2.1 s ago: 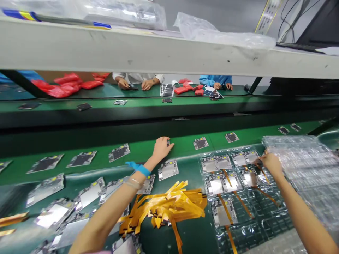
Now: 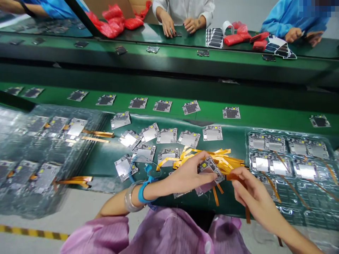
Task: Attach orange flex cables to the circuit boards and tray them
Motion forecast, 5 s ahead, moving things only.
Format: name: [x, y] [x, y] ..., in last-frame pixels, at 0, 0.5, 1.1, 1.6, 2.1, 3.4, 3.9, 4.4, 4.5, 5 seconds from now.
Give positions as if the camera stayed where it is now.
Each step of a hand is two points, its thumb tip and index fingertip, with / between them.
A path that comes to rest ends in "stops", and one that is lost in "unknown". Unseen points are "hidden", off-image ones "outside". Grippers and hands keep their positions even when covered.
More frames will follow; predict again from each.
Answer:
circuit board with silver shield: [208, 175] [209, 183] [209, 184] [210, 188] [210, 183] outside [322, 177] [323, 173] stops
circuit board with silver shield: [191, 107] [191, 107] [191, 107] [191, 107] [191, 107] [191, 107] [243, 112] [254, 108] [260, 110] [199, 149]
orange flex cable: [236, 177] [231, 186] [226, 191] [223, 191] [224, 184] outside [322, 202] hidden hidden hidden
left hand: [218, 175]/[217, 165] [219, 187]/[217, 180] [220, 187]/[216, 182] [221, 191]/[218, 184] [219, 185]/[219, 182] [245, 119]/[240, 117] [232, 116]/[227, 105] [238, 115]/[237, 109] [242, 115]/[240, 109] [199, 156]/[199, 150]
right hand: [229, 182]/[228, 183] [227, 181]/[227, 187] [224, 188]/[224, 194] [223, 191]/[226, 198] [227, 184]/[224, 183] outside [338, 178]/[336, 182] unknown

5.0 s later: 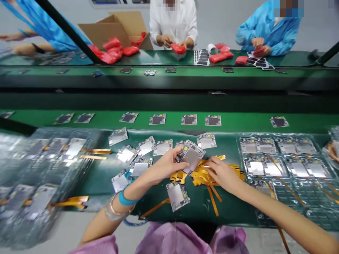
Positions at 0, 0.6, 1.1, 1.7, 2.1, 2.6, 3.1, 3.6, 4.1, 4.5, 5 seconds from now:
circuit board with silver shield: [191, 157] [186, 170] [203, 178] [207, 182] [204, 187] [205, 193] [205, 198] [204, 196] [204, 196] [229, 203] hidden
circuit board with silver shield: [157, 119] [157, 119] [157, 119] [157, 119] [157, 119] [157, 119] [157, 119] [157, 119] [157, 119] [157, 119] [215, 121]
orange flex cable: hidden [192, 168] [209, 157] [219, 176] [225, 195] [213, 188] [214, 193] [215, 192] [221, 194] [253, 209] hidden
left hand: [192, 164]/[192, 158] [180, 168]/[181, 168] [202, 173]/[200, 172] [206, 181]/[201, 185] [211, 185]/[207, 184] [212, 191]/[205, 192] [214, 198]/[204, 198] [214, 197]/[207, 196] [217, 197]/[212, 194] [240, 206]/[237, 202] [217, 127]/[214, 113]
right hand: [207, 167]/[204, 169] [189, 164]/[187, 170] [219, 157]/[216, 158] [215, 178]/[214, 178] [218, 181]/[218, 188] [214, 187]/[218, 192] [216, 197]/[218, 200] [216, 195]/[216, 199] [220, 194]/[217, 195] [251, 213]/[242, 207] unknown

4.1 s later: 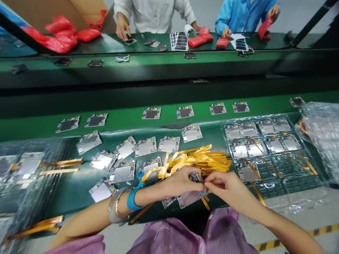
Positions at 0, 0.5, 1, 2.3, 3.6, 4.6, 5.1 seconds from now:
circuit board with silver shield: [193, 188] [223, 192] hidden [264, 170] stops
circuit board with silver shield: [185, 111] [185, 111] [196, 111] [183, 170] [196, 172] [191, 181] [191, 182]
orange flex cable: [206, 185] [224, 189] hidden [278, 193] stops
orange flex cable: hidden hidden hidden [206, 159] [210, 164] [206, 176] [203, 178]
left hand: [204, 187]/[199, 185] [224, 192]/[222, 189] [202, 117]/[197, 103] [180, 166]/[175, 165] [196, 174]/[187, 176] [198, 179]/[193, 178] [198, 180]/[190, 179]
right hand: [207, 184]/[204, 185] [235, 195]/[227, 192] unknown

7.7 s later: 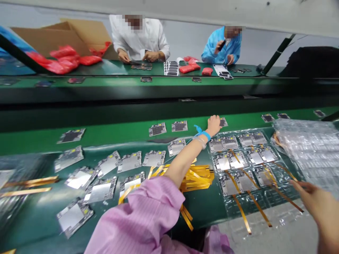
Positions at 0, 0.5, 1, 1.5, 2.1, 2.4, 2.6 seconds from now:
circuit board with silver shield: [222, 123] [179, 125] [118, 172] [151, 199] [154, 200] [158, 203] [159, 205]
orange flex cable: hidden hidden [154, 180] [171, 185] [173, 192] [173, 198] [172, 200]
left hand: [224, 123]/[222, 118] [184, 127]/[174, 122] [131, 167]/[130, 162] [158, 193]/[152, 194] [163, 198]/[165, 194] [165, 199]/[161, 203] [165, 203]/[162, 206]

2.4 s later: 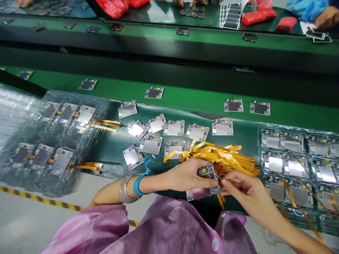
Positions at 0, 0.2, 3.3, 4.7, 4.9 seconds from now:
circuit board with silver shield: [206, 181] [206, 184] outside stops
circuit board with silver shield: [155, 92] [155, 92] [201, 94] [206, 173] [210, 175]
orange flex cable: hidden hidden hidden [233, 168] [237, 175]
left hand: [220, 185]/[211, 184] [218, 187]/[211, 187] [204, 99]/[201, 91] [215, 171]/[204, 168] [218, 175]/[204, 174]

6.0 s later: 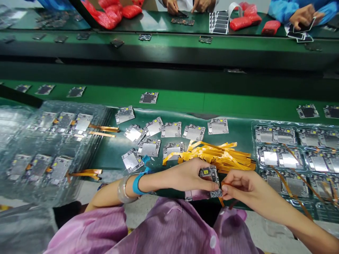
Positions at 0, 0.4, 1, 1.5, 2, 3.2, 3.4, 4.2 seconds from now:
circuit board with silver shield: [207, 183] [208, 185] [212, 179] [222, 178] [276, 228] [278, 215] stops
circuit board with silver shield: [149, 97] [149, 97] [149, 97] [149, 97] [149, 97] [187, 100] [190, 89] [160, 158]
orange flex cable: [228, 184] [223, 190] [225, 184] [239, 181] [281, 253] [293, 242] hidden hidden
left hand: [219, 189]/[208, 187] [220, 193]/[212, 192] [222, 189]/[216, 184] [235, 182]/[234, 185] [233, 175]/[232, 168] [189, 106]/[187, 95] [191, 95]/[186, 95] [182, 153]/[181, 150]
right hand: [220, 189]/[226, 194] [222, 193]/[226, 198] [223, 188]/[227, 195] [242, 191]/[239, 186] [296, 231]/[285, 232] unknown

